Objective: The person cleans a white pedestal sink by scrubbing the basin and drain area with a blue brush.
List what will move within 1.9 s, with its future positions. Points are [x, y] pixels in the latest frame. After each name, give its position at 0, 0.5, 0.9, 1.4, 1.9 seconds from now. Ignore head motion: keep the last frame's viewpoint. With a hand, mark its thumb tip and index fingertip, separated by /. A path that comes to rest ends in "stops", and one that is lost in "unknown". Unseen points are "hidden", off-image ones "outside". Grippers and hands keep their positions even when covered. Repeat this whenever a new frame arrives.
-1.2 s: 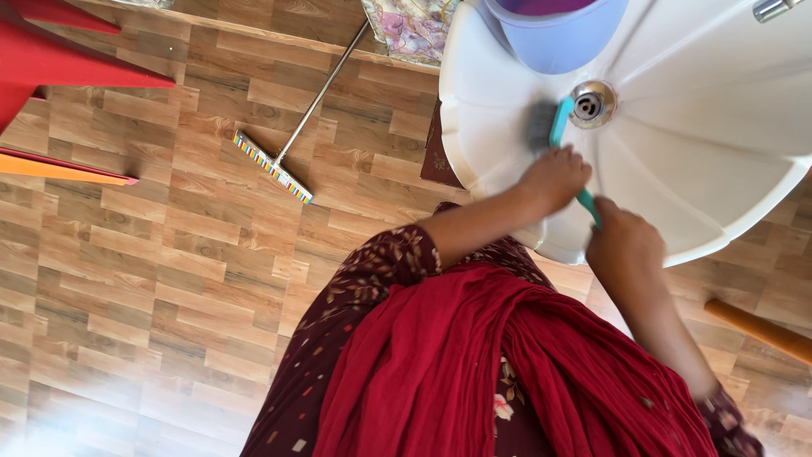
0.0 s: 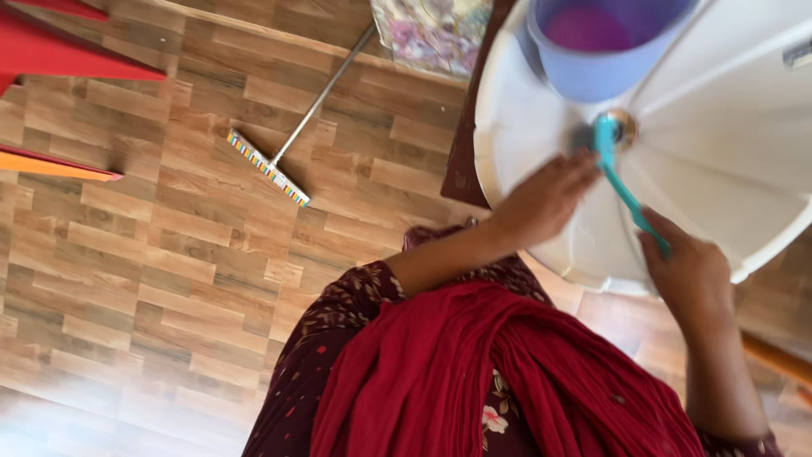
turquoise scrub brush: [617, 182] [579, 173] [608, 207] [587, 226] [602, 221]
left hand: [577, 205]/[602, 173] [511, 168]/[543, 150] [520, 169]/[542, 147] [520, 173]/[542, 151] [534, 146]/[532, 91]
right hand: [638, 236]/[644, 212] [597, 229]/[603, 207] [628, 256]/[634, 236] [633, 283]/[633, 261] [634, 267]/[639, 244]

